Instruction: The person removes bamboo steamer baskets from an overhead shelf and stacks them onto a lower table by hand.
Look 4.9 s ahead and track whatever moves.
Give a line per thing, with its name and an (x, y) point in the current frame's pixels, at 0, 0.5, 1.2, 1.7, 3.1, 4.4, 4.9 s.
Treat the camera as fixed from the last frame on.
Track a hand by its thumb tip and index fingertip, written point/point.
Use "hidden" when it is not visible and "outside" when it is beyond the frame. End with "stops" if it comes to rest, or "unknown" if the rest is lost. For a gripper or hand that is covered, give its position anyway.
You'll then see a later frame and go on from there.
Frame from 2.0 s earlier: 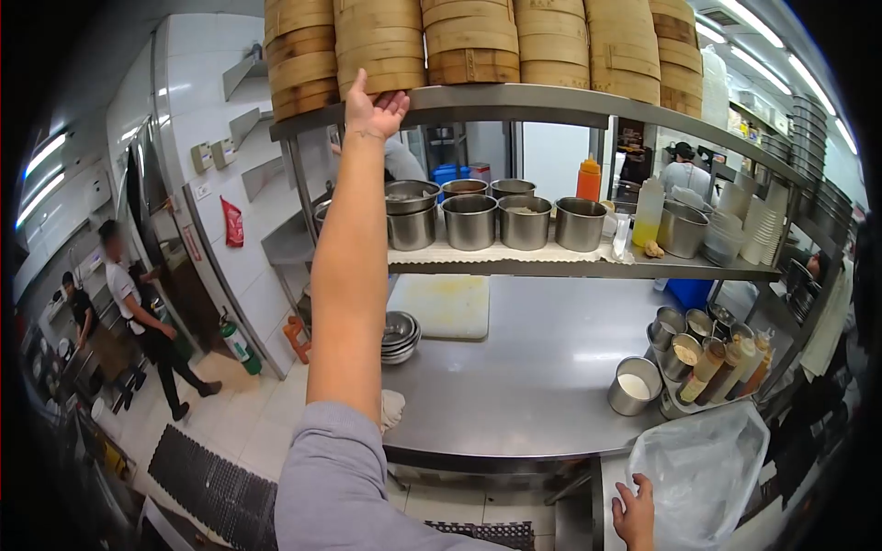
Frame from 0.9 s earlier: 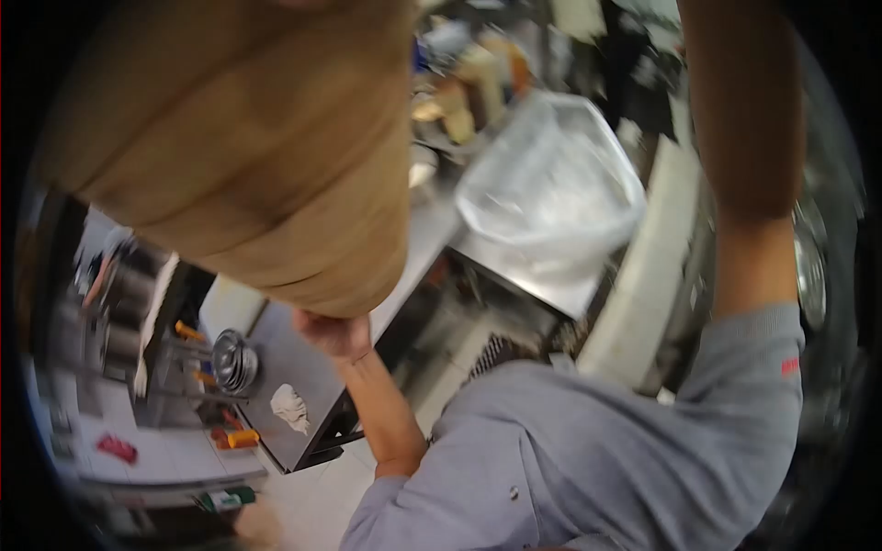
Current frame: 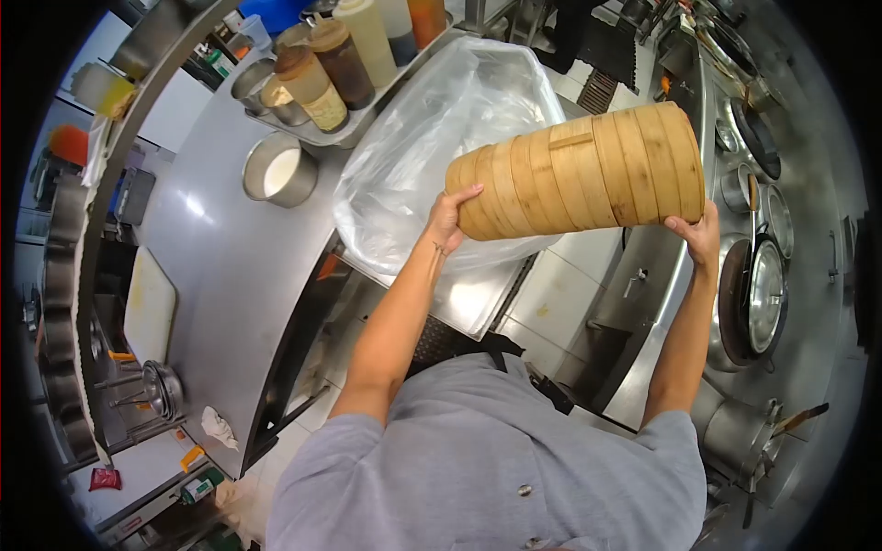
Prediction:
tall pale bamboo steamer stack: (576, 174) (541, 138) (470, 126) (400, 144) (394, 153) stops
tall bamboo steamer stack with brown bands: hidden hidden hidden hidden hidden (629, 168) (543, 103)
left hand: (479, 183)/(485, 175) (437, 169)/(449, 162) (397, 177)/(372, 174) (370, 220)/(350, 197) unknown
right hand: (666, 219)/(672, 182) (618, 168)/(623, 118) (493, 118)/(498, 75) (388, 176)/(377, 121) (239, 357)/(170, 342) (698, 227)/(704, 203) (612, 109)/(607, 92)

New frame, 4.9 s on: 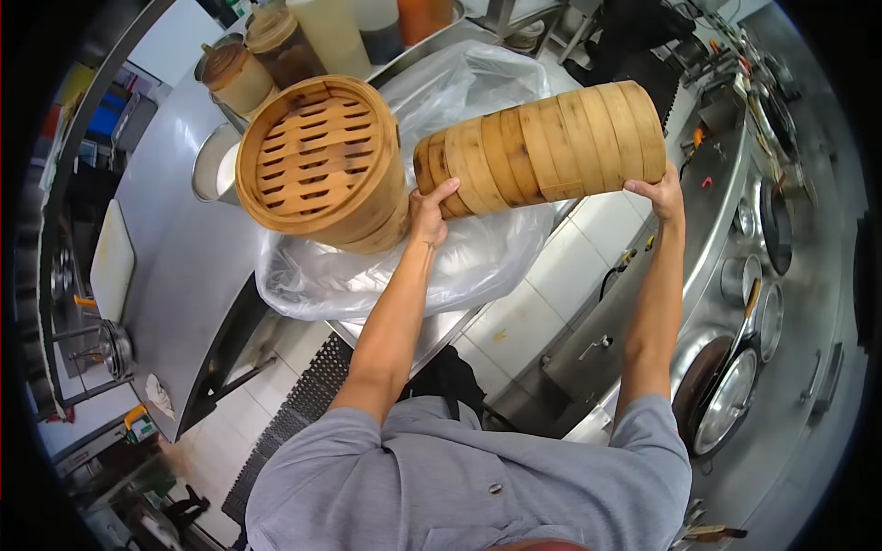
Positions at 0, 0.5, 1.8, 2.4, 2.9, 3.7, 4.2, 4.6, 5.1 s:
tall bamboo steamer stack with brown bands: (540, 149) (507, 124) (429, 93) stops
bamboo steamer stack with dark bottom basket: hidden hidden hidden hidden hidden (671, 250) (580, 121) (552, 112) (538, 93)
left hand: (454, 180)/(450, 167) (434, 187)/(422, 193) (436, 364)/(435, 342) unknown
right hand: (626, 182)/(628, 156) (555, 139)/(564, 85) (445, 136)/(420, 58) (270, 220)/(203, 130) unknown

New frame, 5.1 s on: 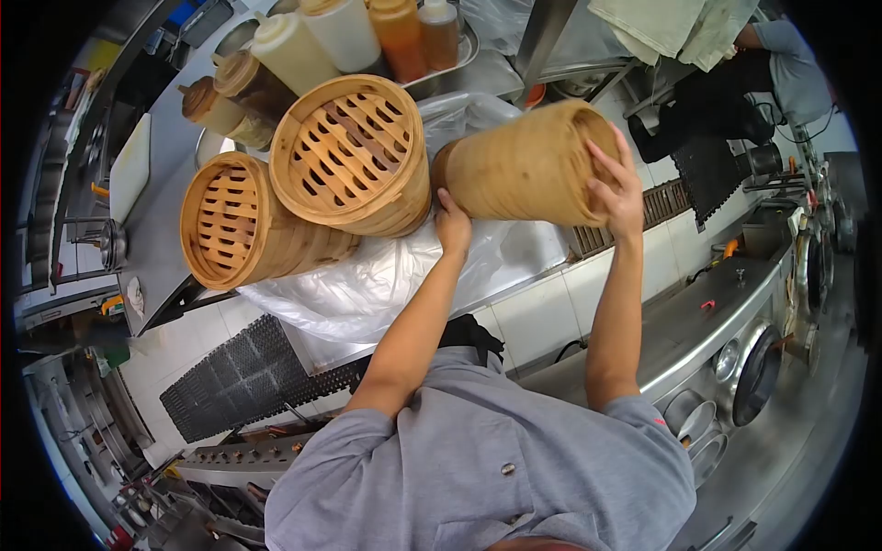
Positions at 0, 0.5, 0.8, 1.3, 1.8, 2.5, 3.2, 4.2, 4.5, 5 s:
bamboo steamer stack with dark bottom basket: (526, 167) (517, 148) (468, 138) (459, 146) (451, 154) stops
bamboo steamer stack with one dark band: hidden hidden hidden hidden hidden hidden hidden (237, 458) (544, 384) (534, 292)
left hand: (445, 188)/(447, 197) (495, 234)/(449, 206) (500, 261)/(476, 232) (487, 316)/(497, 286) unknown
right hand: (596, 182)/(592, 143) (583, 159)/(575, 124) (518, 127)/(510, 101) (463, 194)/(490, 144) (397, 185)/(411, 111) (125, 384)/(84, 369) (288, 374)/(269, 353) unknown

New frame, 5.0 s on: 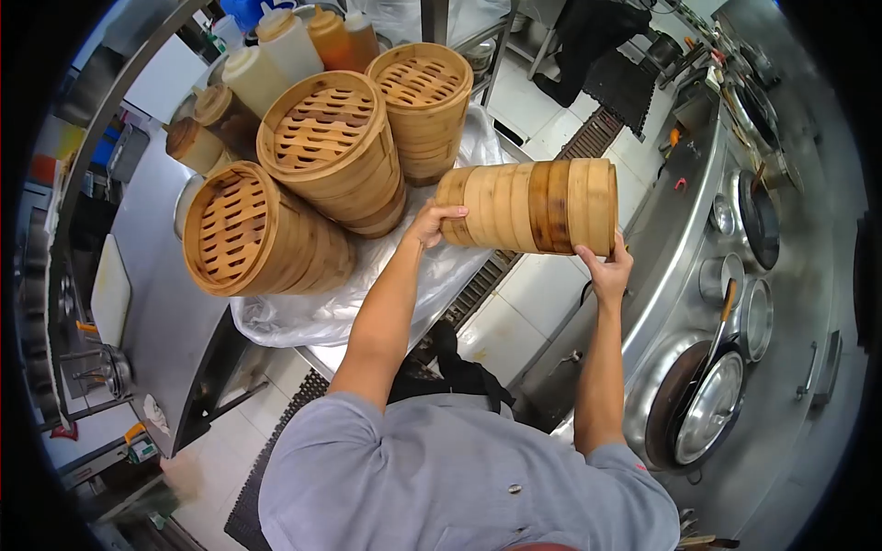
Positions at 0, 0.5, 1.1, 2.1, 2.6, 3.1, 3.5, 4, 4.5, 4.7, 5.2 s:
bamboo steamer stack with one dark band: (528, 207) (495, 163) (456, 182) (433, 194) stops
single dark bamboo steamer basket: hidden hidden hidden hidden hidden hidden (393, 19) (379, 41) hidden hidden hidden
left hand: (464, 208)/(469, 193) (465, 231)/(440, 223) (436, 340)/(438, 306) (164, 490)/(170, 491) (87, 473)/(89, 474) (84, 422)/(82, 416) (83, 404)/(80, 391) (73, 392)/(72, 383) unknown
right hand: (577, 245)/(595, 221) (487, 203)/(496, 167) (478, 187)/(490, 130) unknown

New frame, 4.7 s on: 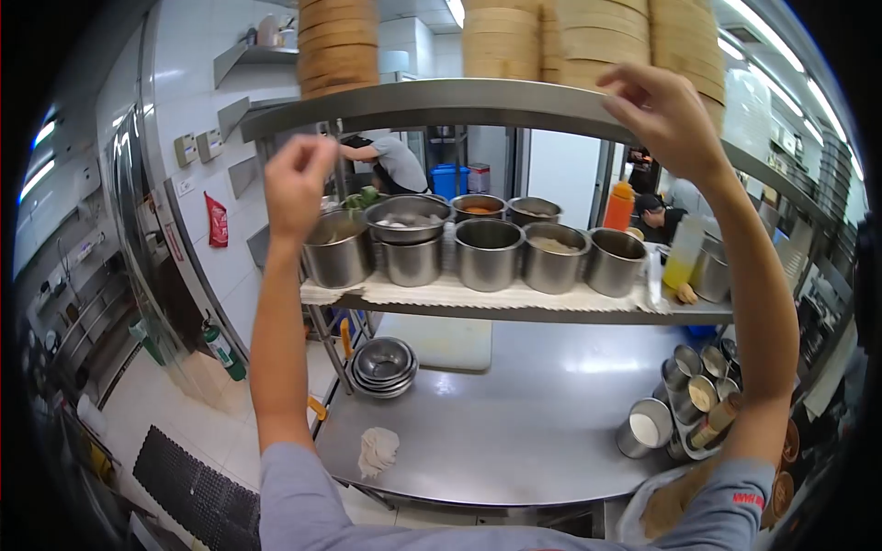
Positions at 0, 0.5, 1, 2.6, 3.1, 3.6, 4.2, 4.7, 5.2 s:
short brown bamboo steamer stack: (339, 47) (339, 47) (338, 50) hidden outside outside (734, 537) (732, 535) (737, 529)
left hand: (331, 145)/(331, 152) (300, 34)/(291, 55) (313, 32)/(315, 47) unknown
right hand: (608, 96)/(611, 89) (353, 79)/(374, 59) (345, 86)/(348, 80) unknown

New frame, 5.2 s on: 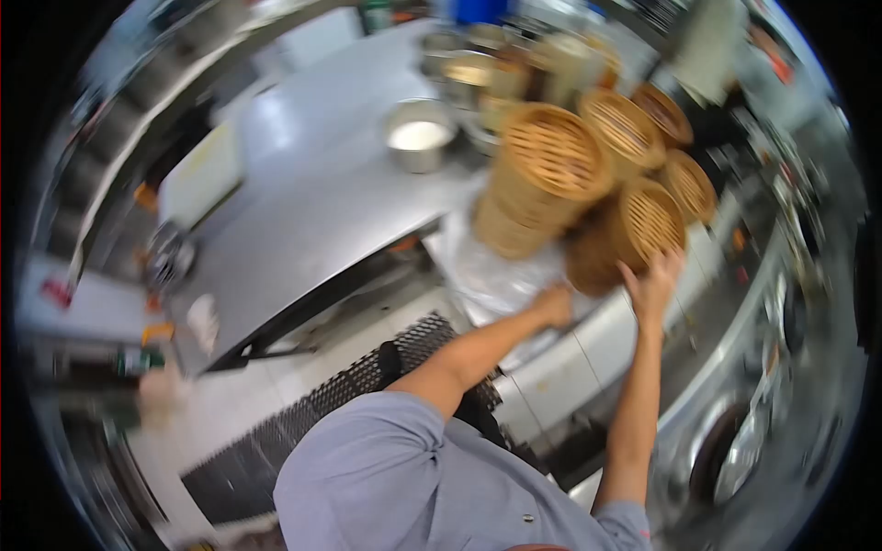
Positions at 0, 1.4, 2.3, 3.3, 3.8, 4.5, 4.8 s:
left hand: (568, 316)/(566, 291) (261, 461)/(279, 464) (152, 388)/(159, 381) (120, 409)/(124, 413) (262, 433)/(268, 439) (169, 367)/(176, 364) unknown

